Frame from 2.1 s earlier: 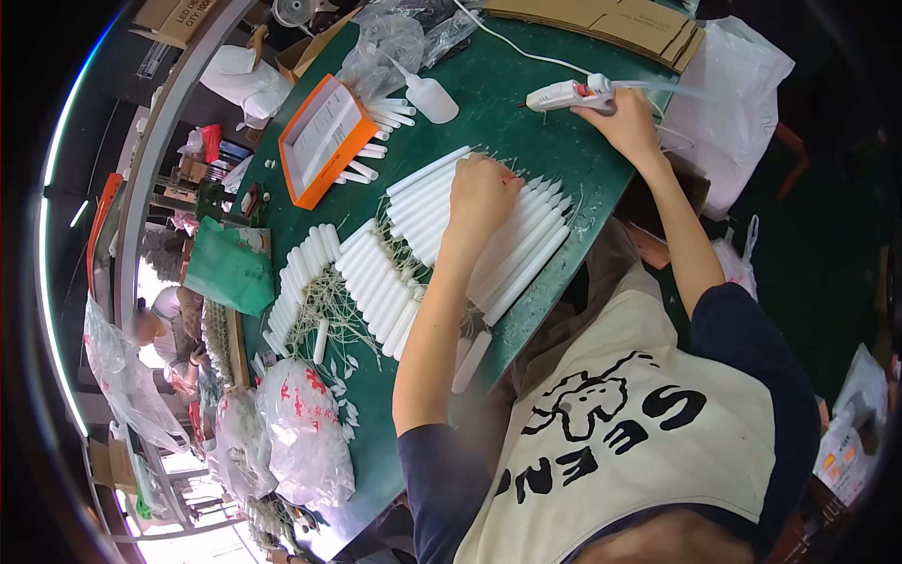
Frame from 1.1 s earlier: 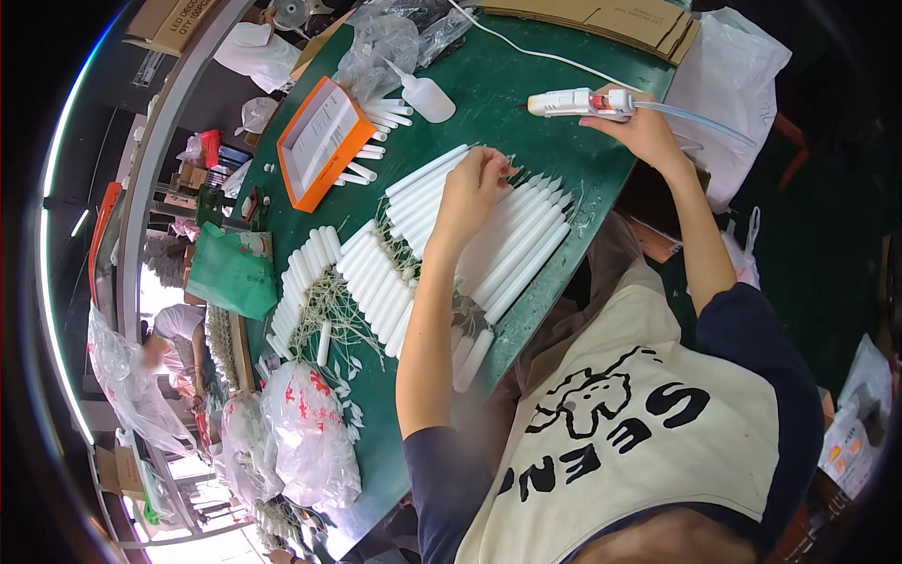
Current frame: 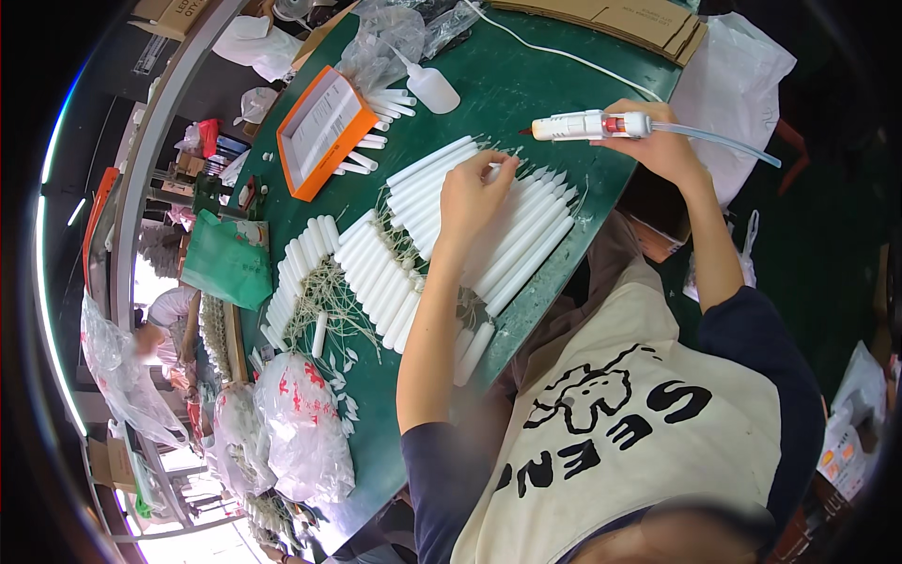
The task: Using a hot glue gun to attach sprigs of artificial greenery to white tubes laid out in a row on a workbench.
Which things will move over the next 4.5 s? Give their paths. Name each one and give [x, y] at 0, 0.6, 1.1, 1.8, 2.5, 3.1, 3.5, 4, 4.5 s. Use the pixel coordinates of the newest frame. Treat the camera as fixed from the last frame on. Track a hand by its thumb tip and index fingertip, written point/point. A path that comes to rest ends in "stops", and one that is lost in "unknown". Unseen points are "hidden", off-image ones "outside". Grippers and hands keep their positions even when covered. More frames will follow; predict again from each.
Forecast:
white hot glue gun: [595, 127] [590, 136] [586, 136] [588, 137] [586, 141] [586, 142] [588, 93] [574, 70] [571, 67]
right hand: [596, 141]/[606, 120] [589, 152]/[610, 127] [589, 153]/[608, 128] [591, 154]/[611, 127] [589, 156]/[608, 133] [585, 156]/[602, 133] [589, 115]/[604, 99] [571, 88]/[590, 76] [611, 144]/[635, 152]

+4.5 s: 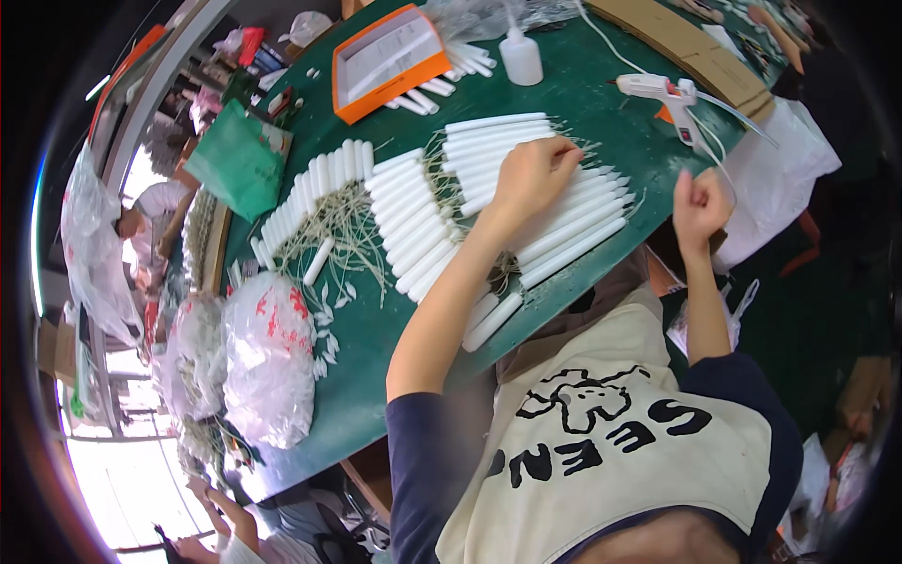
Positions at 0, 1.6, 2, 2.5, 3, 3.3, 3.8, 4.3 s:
small white flame-shaped tip: hidden [554, 117] [593, 143] [578, 148] [589, 150] [588, 152] [573, 153] [569, 154]
left hand: [574, 154]/[570, 153] [561, 137]/[561, 131] [561, 154]/[557, 150] [563, 155]/[559, 146] [564, 168]/[559, 152] [566, 167]/[561, 153] [568, 167]/[566, 160] [564, 167]/[559, 160]
right hand: [672, 169]/[691, 184] [545, 129]/[538, 113] [599, 145]/[599, 134] [590, 150]/[589, 138] [592, 155]/[593, 145] [592, 157]/[594, 147] [578, 152]/[581, 153] [576, 156]/[582, 153]

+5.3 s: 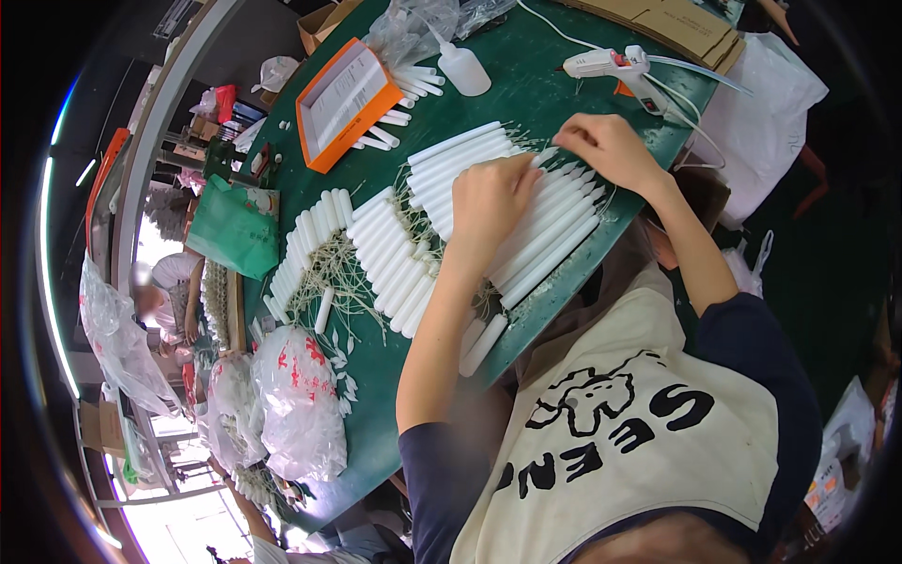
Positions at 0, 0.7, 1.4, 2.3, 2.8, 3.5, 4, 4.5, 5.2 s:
white hot glue gun: [613, 65] [612, 67] [617, 84] [612, 121] [611, 121] [609, 121] [610, 123] [608, 126] [602, 78]
left hand: [535, 174]/[532, 159] [540, 162]/[533, 157] [533, 150]/[529, 149] stops
right hand: [562, 141]/[568, 142] [626, 90]/[647, 74] [616, 105]/[628, 87] [611, 139]/[631, 106] [611, 140]/[631, 106] [607, 141]/[631, 108] [607, 141]/[631, 110] [608, 143]/[632, 111] [598, 97]/[616, 92]

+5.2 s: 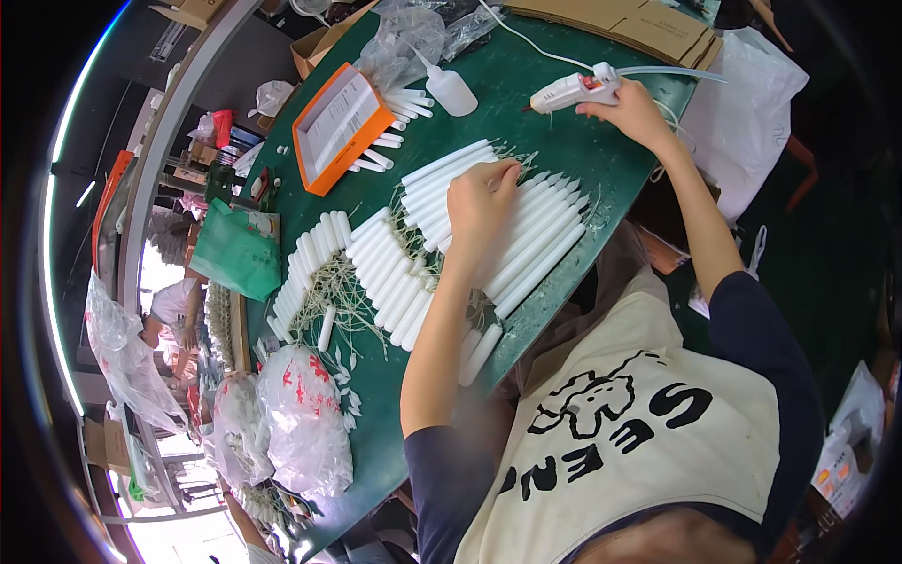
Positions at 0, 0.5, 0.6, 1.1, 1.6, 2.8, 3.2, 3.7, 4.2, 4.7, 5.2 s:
small white flame-shaped tip: hidden hidden hidden hidden hidden [530, 133] [525, 154] [525, 155] [523, 162] [516, 162] [515, 167]
white candle tube with wire: hidden hidden hidden hidden hidden [432, 244] [430, 248] [429, 249] [427, 250] [427, 245] [509, 173]
left hand: [516, 168]/[512, 163] [517, 168]/[516, 163] [517, 169]/[515, 162] [523, 168]/[525, 161] [513, 154]/[514, 150] [503, 167]/[501, 163] [500, 172]/[498, 167] [501, 172]/[500, 167] [501, 175]/[498, 164] [503, 182]/[497, 168] [511, 180]/[509, 168]
right hand: [579, 109]/[597, 102] [594, 91]/[620, 76] [614, 95]/[645, 91] [424, 284]/[433, 270] [369, 347]/[363, 349] [540, 135]/[533, 127] [539, 149]/[534, 142] [535, 150]/[531, 143] [530, 157]/[525, 150] [526, 161]/[523, 150] [523, 167]/[520, 159]

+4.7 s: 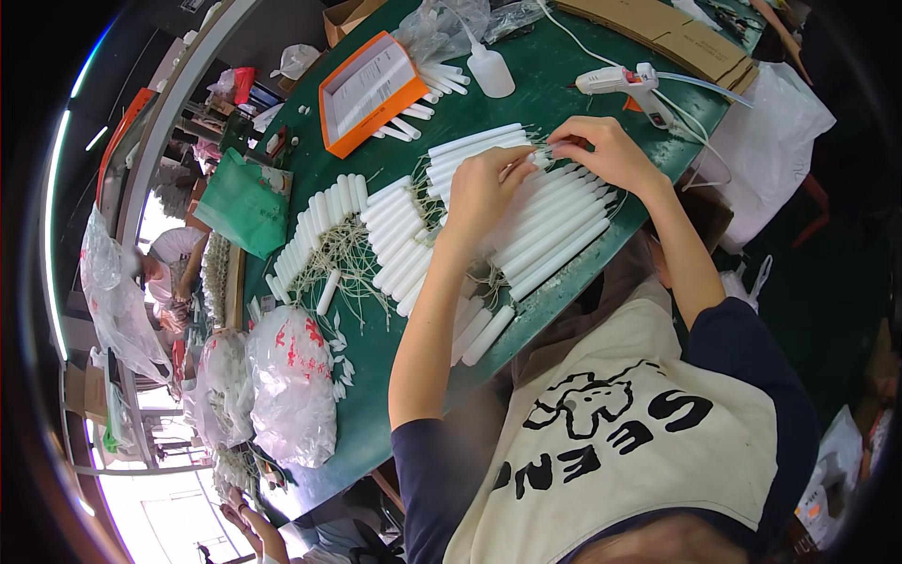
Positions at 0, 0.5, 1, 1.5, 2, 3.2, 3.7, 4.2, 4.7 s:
white hot glue gun: [623, 82] [623, 82] [623, 82] [623, 82] [623, 82] [620, 93] [627, 102] [622, 112] [617, 129]
white candle tube with wire: [445, 219] [538, 159] [540, 157] [539, 164] [541, 162] hidden hidden hidden hidden
left hand: [532, 166]/[526, 152] [539, 166]/[538, 154] [543, 161]/[543, 151] [540, 168]/[538, 156] [544, 169]/[541, 153] [545, 164]/[546, 158] [545, 153]/[541, 149] [532, 152]/[529, 147] [536, 149]/[534, 146]
right hand: [558, 150]/[556, 139] [554, 155]/[552, 147] [549, 147]/[552, 150] [556, 162]/[559, 153] [554, 160]/[563, 161] [618, 105]/[641, 98] [624, 114]/[640, 102] [624, 126]/[638, 109] [611, 145]/[640, 121]

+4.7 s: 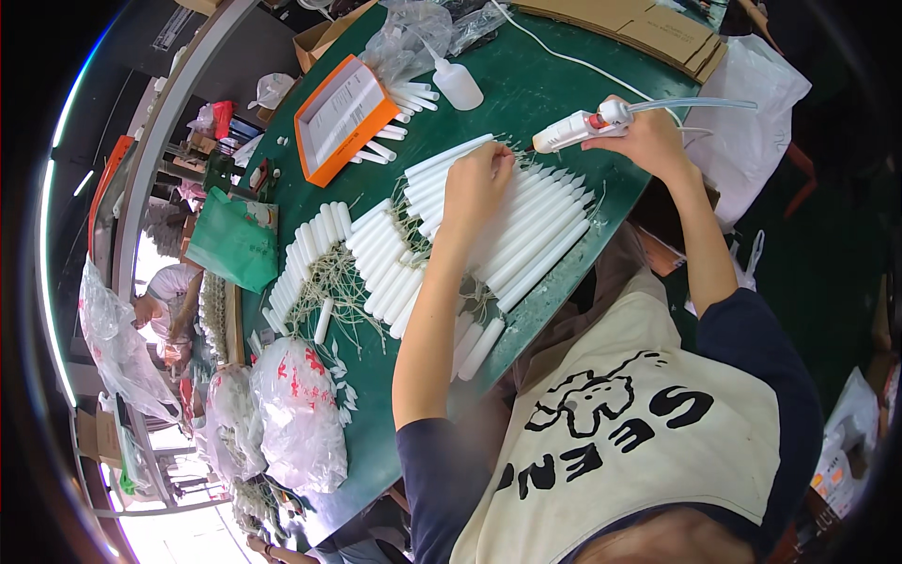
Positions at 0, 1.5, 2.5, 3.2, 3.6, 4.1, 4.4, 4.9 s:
white hot glue gun: [586, 128] [586, 131] [583, 130] [579, 75] stops
white candle tube with wire: [435, 233] [438, 233] [437, 233] [438, 234] [441, 230] [453, 222] [458, 217] [460, 214]
left hand: [510, 158]/[507, 156] [511, 162]/[506, 158] [505, 160]/[503, 155] [509, 161]/[503, 156] [509, 161]/[503, 156] [512, 151]/[509, 147] [515, 141]/[511, 138] [513, 138]/[507, 135]
right hand: [583, 145]/[610, 117] [587, 149]/[606, 116] [584, 147]/[601, 123] [579, 98]/[596, 85] [625, 134]/[651, 149] [371, 342]/[367, 332] [359, 358]/[352, 357] [376, 378]/[374, 377]

